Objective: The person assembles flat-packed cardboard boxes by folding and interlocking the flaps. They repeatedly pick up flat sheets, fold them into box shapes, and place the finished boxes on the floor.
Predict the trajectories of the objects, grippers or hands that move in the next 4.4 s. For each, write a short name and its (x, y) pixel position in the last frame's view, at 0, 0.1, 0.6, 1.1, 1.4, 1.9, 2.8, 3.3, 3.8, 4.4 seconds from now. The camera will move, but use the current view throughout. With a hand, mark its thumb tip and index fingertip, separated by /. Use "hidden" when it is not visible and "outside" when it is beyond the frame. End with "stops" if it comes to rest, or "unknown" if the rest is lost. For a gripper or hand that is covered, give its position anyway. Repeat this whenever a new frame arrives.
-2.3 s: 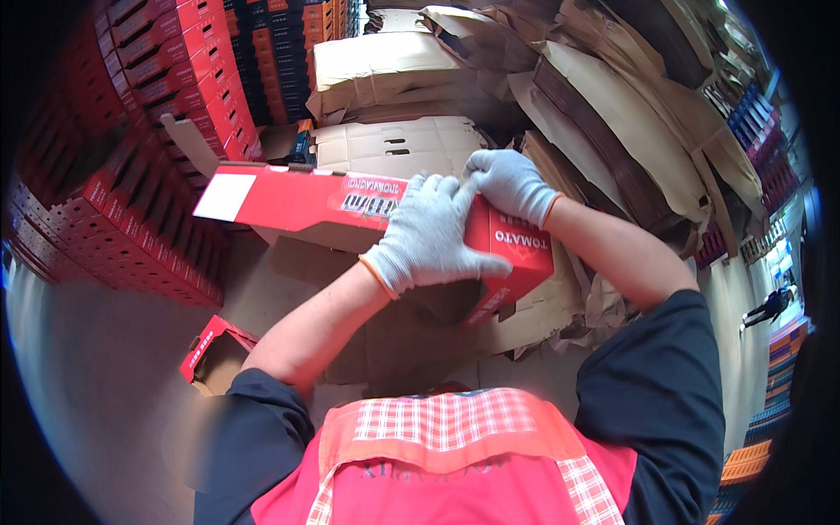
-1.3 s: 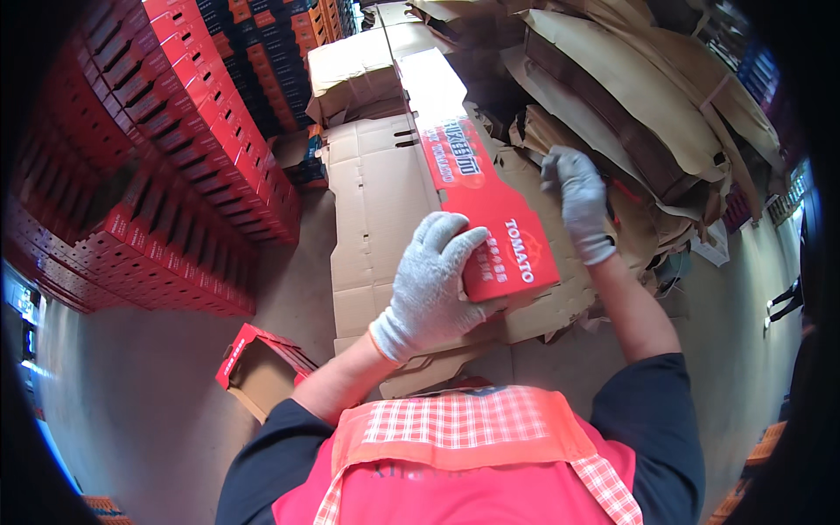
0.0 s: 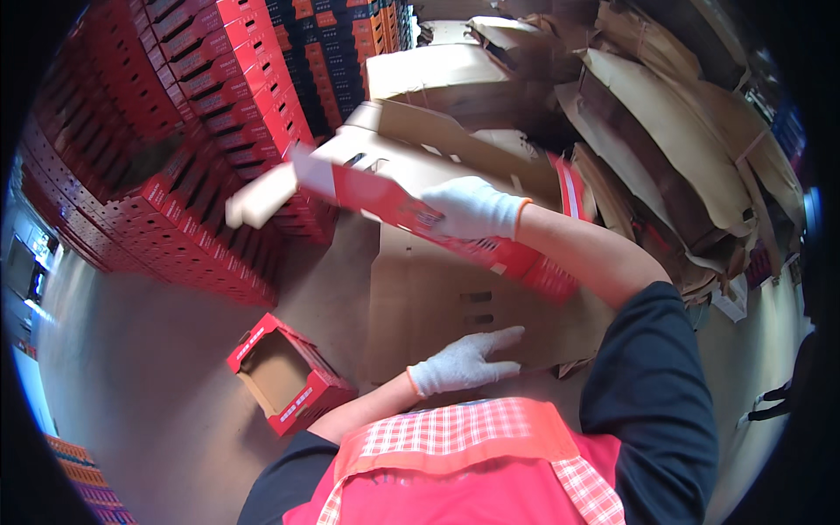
red cardboard tomato box: (440, 197) (424, 189) (484, 278) (482, 322) (477, 265) (524, 225) (446, 270) (440, 276) (473, 246) (556, 218)
left hand: (516, 371)/(513, 311) (471, 369)/(484, 325) (400, 341)/(424, 322) (410, 429)/(443, 401) (399, 306)/(389, 278) (453, 314)/(464, 310) (544, 302)/(511, 233) (482, 212)/(464, 166) (452, 377)/(442, 291) (609, 330)/(578, 241)
right hand: (446, 214)/(447, 206) (490, 226)/(488, 227) (546, 358)/(528, 336) (556, 427)/(525, 394) (542, 313)/(555, 265) (584, 224)/(571, 195) (555, 214)/(571, 217) (494, 260)/(477, 208) (530, 279)/(532, 282) (576, 282)/(592, 261)

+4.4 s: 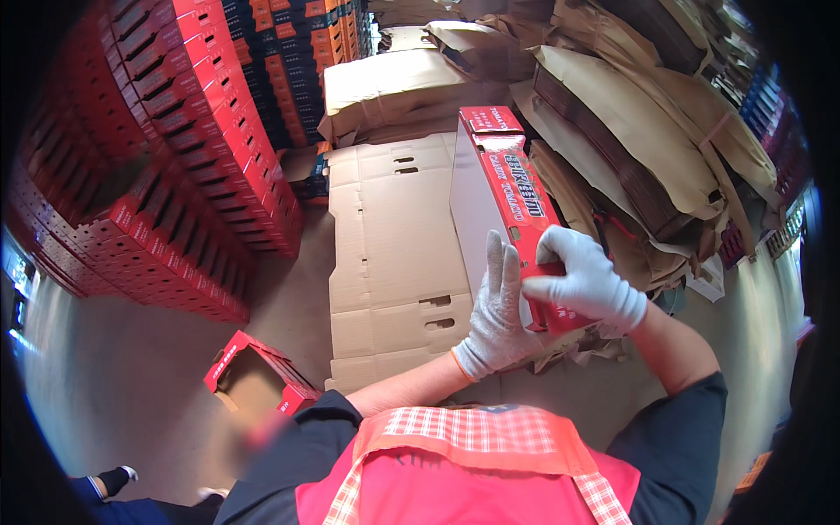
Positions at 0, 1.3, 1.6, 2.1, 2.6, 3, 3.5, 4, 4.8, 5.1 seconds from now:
red cardboard tomato box: (505, 217) (252, 327) (232, 387) (249, 386) (242, 385) stops
red cardboard tomato box: (407, 243) (407, 243) (407, 243) (407, 243) (407, 243) (431, 243) (438, 261) (437, 263) (428, 281) (427, 256)
left hand: (571, 325)/(529, 239) (323, 443)/(307, 434) (320, 428)/(317, 422) (329, 436)/(326, 424) (333, 398)/(313, 373) (349, 268)/(327, 272) (366, 291)/(360, 279) (349, 345)/(364, 322) (383, 355)/(377, 339) (366, 310)/(360, 297)
right hand: (531, 279)/(547, 258) (323, 383)/(279, 355) (281, 420)/(256, 403) (293, 416)/(278, 409) (320, 390)/(315, 381) (509, 260)/(534, 243) (504, 276)/(505, 264) (550, 294)/(533, 284) (506, 354)/(497, 326) (497, 286)/(500, 261)

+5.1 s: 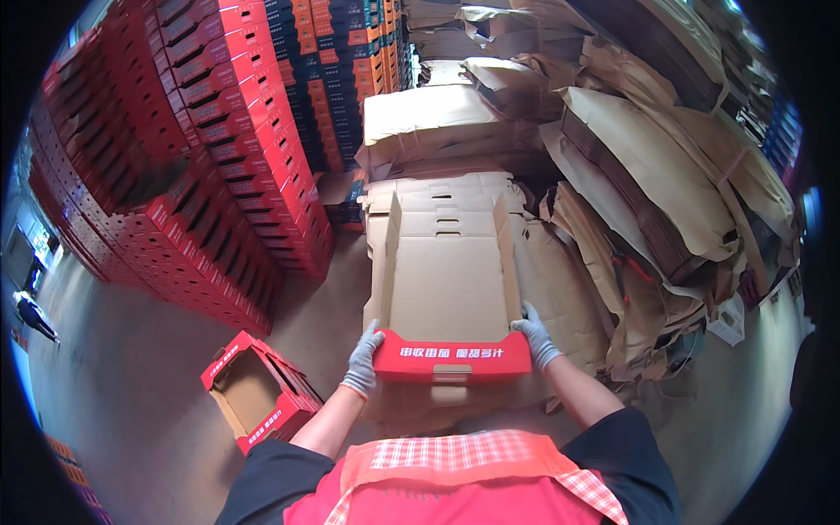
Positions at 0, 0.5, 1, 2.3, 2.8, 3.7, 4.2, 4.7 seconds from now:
red cardboard tomato box: (449, 289) (437, 279) (397, 287) (434, 266) (479, 235) (423, 234) (468, 316) (470, 312)
left hand: (385, 335)/(380, 322) (469, 381)/(476, 378) (494, 322)/(462, 255) (423, 389)/(414, 321) (552, 346)/(503, 262) (501, 402)/(499, 355) (370, 373)/(402, 344) (418, 362)/(391, 351)
right hand: (514, 322)/(520, 299) (496, 308)/(474, 251) (490, 240)/(503, 215) (514, 323)/(512, 331) (520, 302)/(529, 278) (439, 254)/(446, 248) (542, 370)/(530, 361) (529, 354)/(537, 340)

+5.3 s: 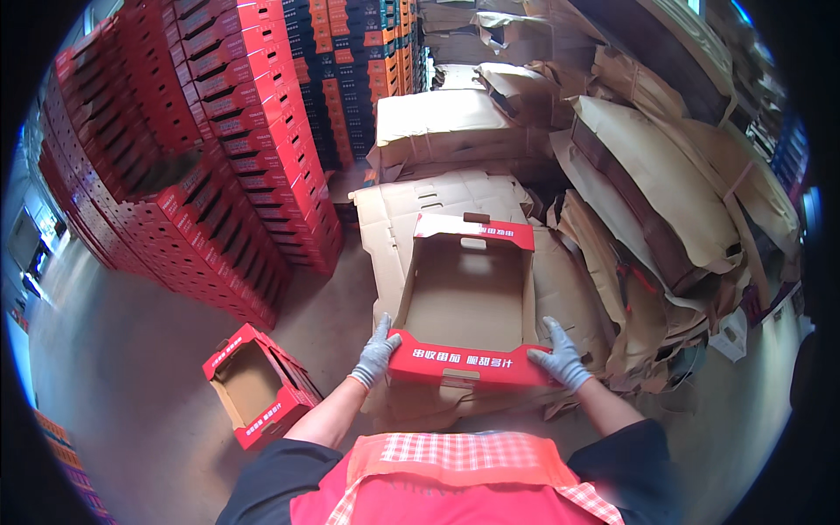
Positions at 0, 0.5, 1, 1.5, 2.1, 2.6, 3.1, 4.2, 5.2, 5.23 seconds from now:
red cardboard tomato box: (467, 302) (508, 256) (423, 299) (420, 304) (441, 285) (519, 267) (537, 267) (387, 296) (240, 377) (241, 377)
left hand: (401, 336)/(392, 311) (457, 356)/(464, 354) (511, 334)/(486, 261) (513, 333)/(488, 275) (447, 326)/(451, 285) (504, 368)/(518, 298) (577, 373)/(535, 278) (410, 415)/(406, 388) (324, 455)/(325, 448) (332, 462)/(333, 452)
right hand: (527, 348)/(543, 316) (554, 278)/(547, 228) (501, 248)/(512, 226) (522, 255)/(540, 259) (496, 266)/(490, 217) (558, 297)/(554, 300) (555, 307)/(570, 304) (430, 367)/(415, 324) (286, 413)/(271, 402) (285, 413)/(272, 402)

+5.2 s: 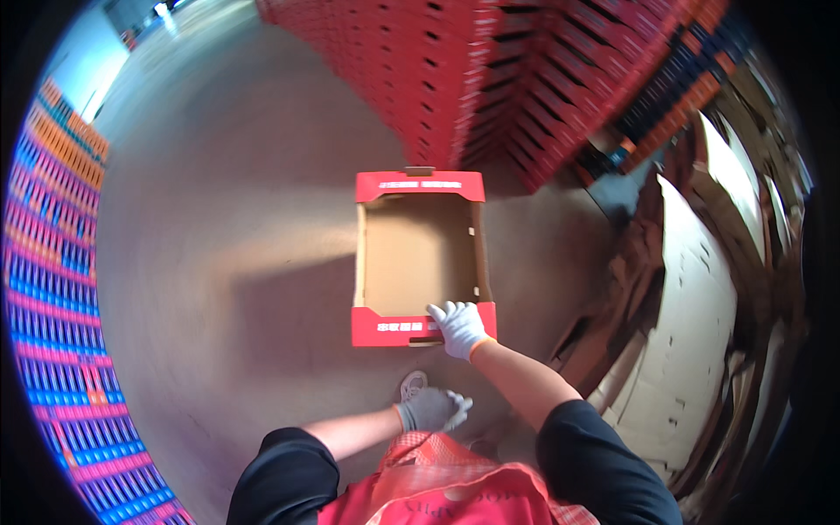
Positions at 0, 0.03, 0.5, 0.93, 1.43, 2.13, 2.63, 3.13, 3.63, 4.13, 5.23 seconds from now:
red cardboard tomato box: (421, 256) (423, 258) (456, 269) stops
red cardboard tomato box: (682, 328) (682, 328) (682, 328) (639, 317) (649, 353) (654, 365) (670, 366) (640, 412) (653, 356) (677, 349) (656, 350)
left hand: (451, 411)/(453, 400) (459, 428)/(465, 416) (590, 385)/(600, 344) (620, 293)/(599, 287) (654, 315)/(638, 311) (631, 364)/(660, 352) (666, 394)/(660, 381) (600, 490)/(583, 472) (658, 378)/(655, 347) (634, 442)/(629, 448) (707, 472)/(739, 416)
right hand: (443, 336)/(432, 307) (443, 335)/(431, 308) (657, 395)/(659, 389) (675, 403)/(690, 404) (674, 446)/(691, 438) (689, 455)/(701, 439) (687, 455)/(695, 450) outside/(611, 513) (677, 433)/(682, 411) (731, 453)/(757, 419) (744, 402)/(738, 408)

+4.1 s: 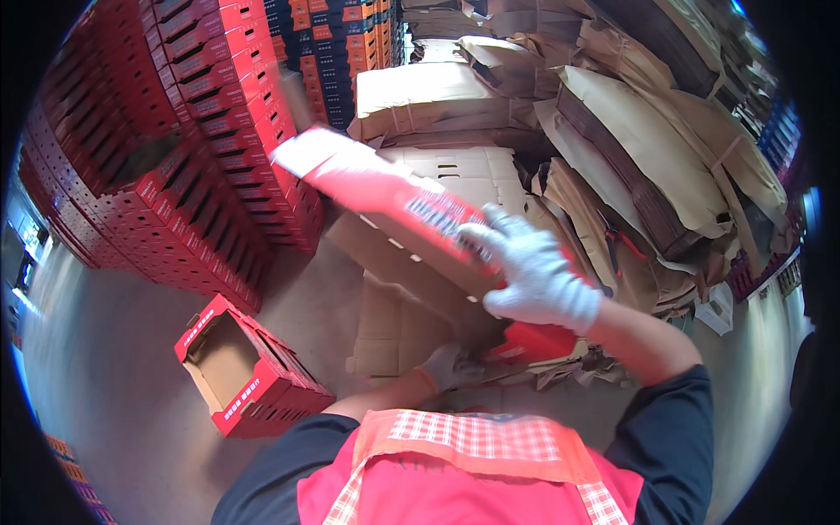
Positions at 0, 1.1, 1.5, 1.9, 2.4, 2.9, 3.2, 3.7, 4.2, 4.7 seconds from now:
red cardboard tomato box: (440, 249) (398, 262) (401, 251) (431, 239) (482, 200) (484, 201) (465, 206) (455, 294) (467, 274) (463, 287)
left hand: (469, 346)/(474, 353) (509, 311)/(483, 235) (455, 280)/(457, 227) (424, 351)/(419, 276) (559, 314)/(509, 220) (548, 324)/(518, 245) (524, 331)/(470, 251) (331, 292)/(348, 260) (417, 288)/(391, 284) (371, 345)/(382, 320)
right hand: (499, 272)/(480, 218) (491, 217)/(503, 224) (472, 239)/(465, 187) (511, 308)/(512, 310) (522, 263)/(534, 229) (453, 243)/(443, 225) (451, 180)/(454, 182) (543, 295)/(531, 278) (528, 293)/(537, 278) (530, 375)/(519, 343)

